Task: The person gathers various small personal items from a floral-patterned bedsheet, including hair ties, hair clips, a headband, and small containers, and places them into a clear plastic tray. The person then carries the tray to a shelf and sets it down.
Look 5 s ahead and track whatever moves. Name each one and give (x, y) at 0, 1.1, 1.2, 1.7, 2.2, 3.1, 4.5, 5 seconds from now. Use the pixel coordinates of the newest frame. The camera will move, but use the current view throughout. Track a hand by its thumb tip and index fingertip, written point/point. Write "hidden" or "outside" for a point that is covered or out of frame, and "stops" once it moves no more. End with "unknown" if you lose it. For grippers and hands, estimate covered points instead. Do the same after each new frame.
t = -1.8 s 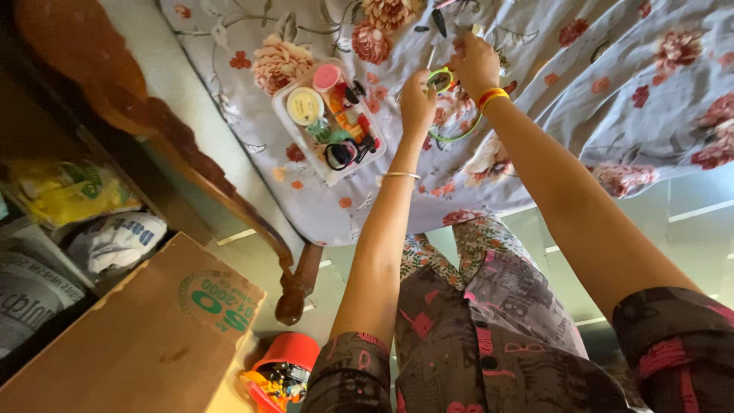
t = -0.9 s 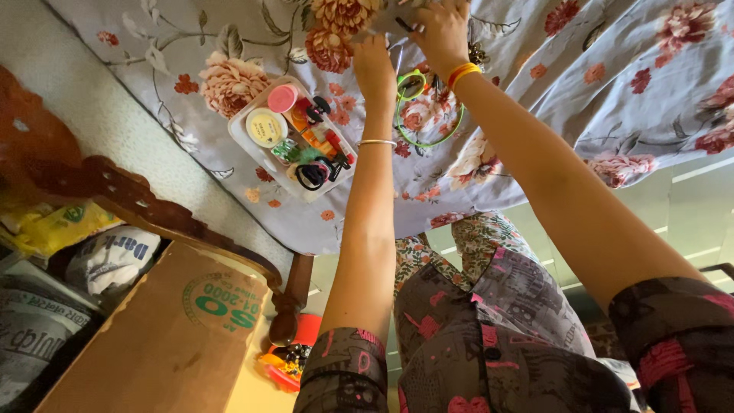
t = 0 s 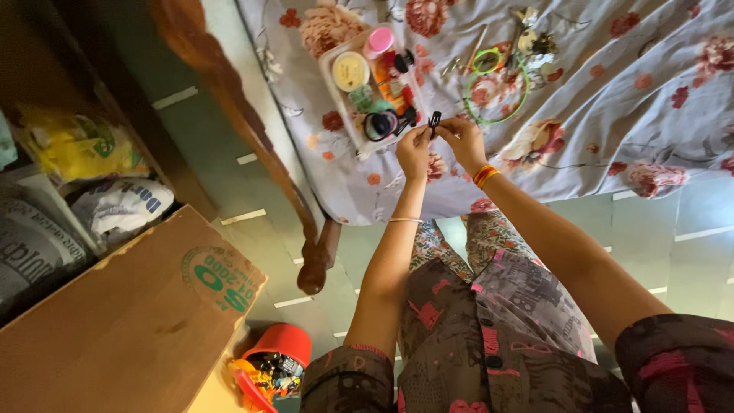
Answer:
black hair clip: (434, 122) (369, 131) stops
green and yellow hair ties: (486, 60) (486, 60) (486, 60) (486, 60) (439, 79) (405, 162) (336, 143) (336, 143)
left hand: (429, 129)/(428, 125) (435, 124)/(431, 116) (436, 122)/(434, 115) (447, 124)/(442, 111) (445, 115)/(439, 102) (425, 142)/(421, 137) (407, 110)/(404, 102) (422, 84)/(421, 73)
right hand: (440, 130)/(441, 125) (452, 131)/(452, 117) (451, 131)/(452, 117) (462, 119)/(466, 105) (458, 103)/(452, 79) (436, 141)/(436, 133) (432, 97)/(435, 94) (439, 41)/(450, 37)

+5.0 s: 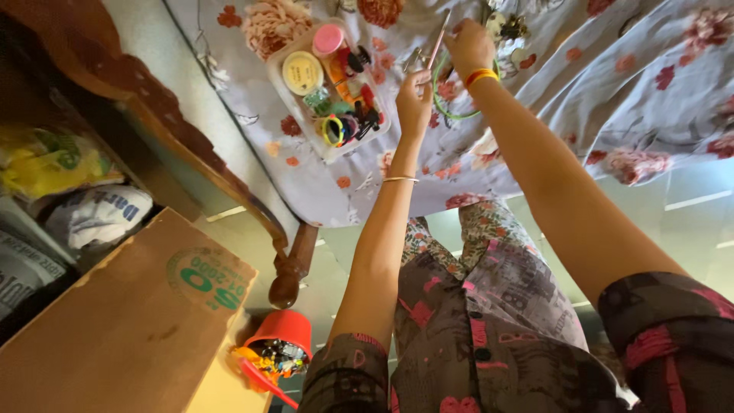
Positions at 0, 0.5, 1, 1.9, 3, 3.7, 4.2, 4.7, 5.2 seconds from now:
long peach makeup pencil: (438, 39) (443, 20) (418, 76) (393, 103) (343, 138) stops
left hand: (428, 79)/(427, 68) (425, 79)/(422, 66) (420, 104)/(409, 93) (359, 136)/(362, 125) (362, 156)/(360, 147) (372, 176)/(374, 165) (392, 182)/(393, 175) (458, 191)/(457, 184) (474, 197)/(473, 189)
right hand: (445, 34)/(456, 29) (441, 31)/(451, 29) (420, 78)/(421, 82) (390, 102)/(395, 99) (385, 151)/(386, 144) (399, 194)/(399, 181) (425, 229)/(423, 214) (493, 220)/(490, 207) (520, 199)/(514, 188)

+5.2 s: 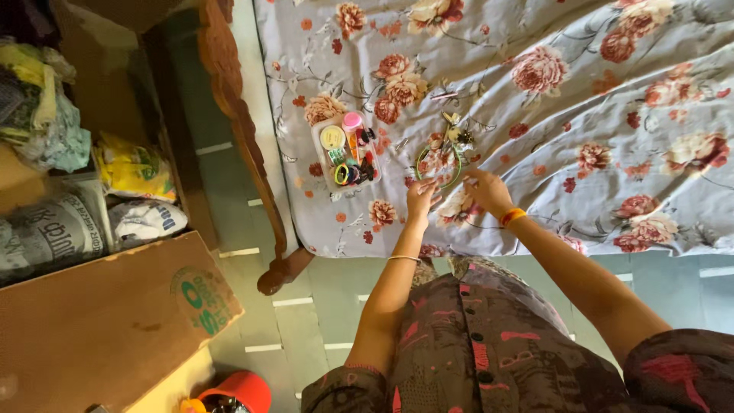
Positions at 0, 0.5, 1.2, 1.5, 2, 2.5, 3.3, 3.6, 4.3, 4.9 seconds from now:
thin dark makeup stick: (424, 82) (424, 82) (394, 100) (394, 126) (365, 87) (367, 68) hidden hidden hidden hidden
small makeup brush: hidden hidden hidden (378, 64) (378, 64) (378, 64) (378, 64) (398, 1) (419, 28) (403, 57)
left hand: (435, 181)/(435, 176) (423, 141)/(422, 138) (416, 140)/(413, 133) (414, 153)/(412, 147) (382, 127)/(379, 120) (385, 115)/(383, 109) (419, 113)/(418, 106) (436, 103)/(434, 99) (438, 94)/(432, 94) (414, 103)/(409, 102)
right hand: (468, 185)/(466, 178) (443, 115)/(452, 115) (427, 127)/(431, 118) (417, 153)/(423, 151) (385, 122)/(393, 120) (393, 100)/(396, 99) (447, 94)/(451, 92) (453, 83)/(460, 79) (452, 89)/(455, 88) (431, 105)/(433, 105)

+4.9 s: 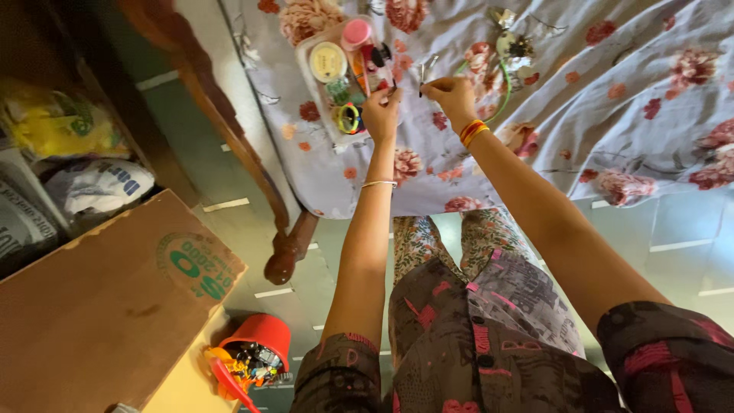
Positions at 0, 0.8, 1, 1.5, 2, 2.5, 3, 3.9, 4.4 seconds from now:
small makeup brush: (421, 81) (435, 78) (435, 77) hidden hidden hidden hidden hidden hidden
slim pink cosmetic stick: (414, 17) (414, 17) (414, 17) (414, 17) (414, 17) (445, 34) (428, 55) (417, 70) (417, 78)
left hand: (401, 87)/(394, 85) (402, 84)/(397, 85) (407, 83)/(402, 82) (424, 72)/(419, 73) (422, 53)/(411, 46) (431, 46)/(431, 41) (431, 67)/(424, 69) (418, 87)/(411, 89) (433, 95)/(428, 94)
right hand: (425, 88)/(427, 86) (422, 83)/(425, 81) (426, 87)/(428, 84) (451, 61)/(458, 59) (453, 62)/(458, 51) (446, 66)/(454, 54) (450, 57)/(455, 53) (425, 80)/(431, 77) (447, 92)/(452, 90)

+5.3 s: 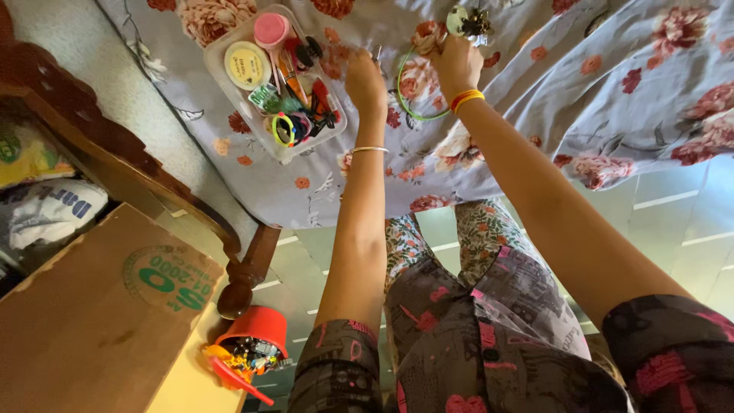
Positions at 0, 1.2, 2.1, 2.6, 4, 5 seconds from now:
silver metal clip: (376, 55) (385, 70) hidden hidden hidden hidden
thin green headband: (428, 84) (428, 84) (428, 84) (440, 86) (395, 91) (361, 103)
left hand: (376, 61)/(369, 57) (387, 74)/(383, 73) (418, 73)/(412, 73) (417, 83)/(403, 78) (363, 86)/(359, 88) (347, 82)/(328, 72)
right hand: (433, 52)/(444, 52) (405, 86)/(413, 84) (428, 79)/(434, 80) (465, 83)/(478, 82) (421, 75)/(428, 76) (403, 72)/(408, 66)

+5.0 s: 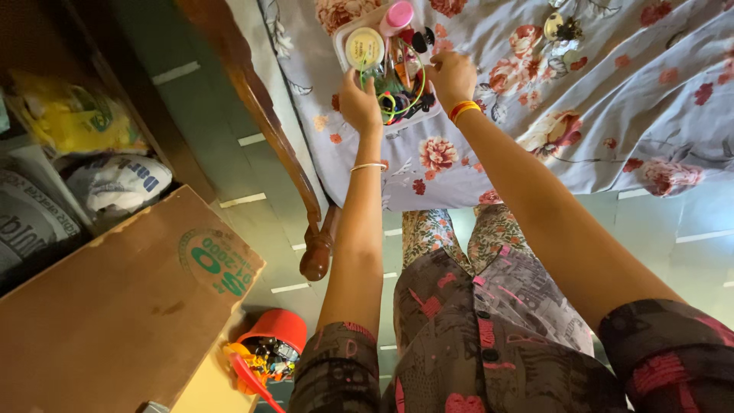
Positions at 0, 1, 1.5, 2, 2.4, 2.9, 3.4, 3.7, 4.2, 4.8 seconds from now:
thin green headband: (393, 83) (381, 157) stops
round cream earring card: (554, 26) (554, 26) (484, 71) (479, 75) (435, 105) (372, 133) (378, 151) (381, 158) (387, 171) (366, 190)
small dark beaded ornament: (569, 30) (569, 30) (475, 66) (474, 51) (432, 71) (391, 104) hidden hidden hidden hidden
left hand: (372, 77)/(354, 67) (451, 80)/(431, 66) (450, 71)/(437, 68) (438, 65)/(428, 64) (408, 80)/(398, 79) (376, 92)/(369, 92) (387, 97)/(373, 83) (408, 97)/(406, 78) (384, 98)/(380, 95) (371, 96)/(368, 90)
right hand: (428, 67)/(433, 61) (478, 68)/(483, 59) (463, 72)/(470, 65) (464, 52)/(468, 50) (428, 65)/(432, 59) (400, 91)/(404, 85) (403, 94)/(410, 88) (397, 112)/(401, 105) (435, 71)/(440, 72) (390, 99)/(393, 91)

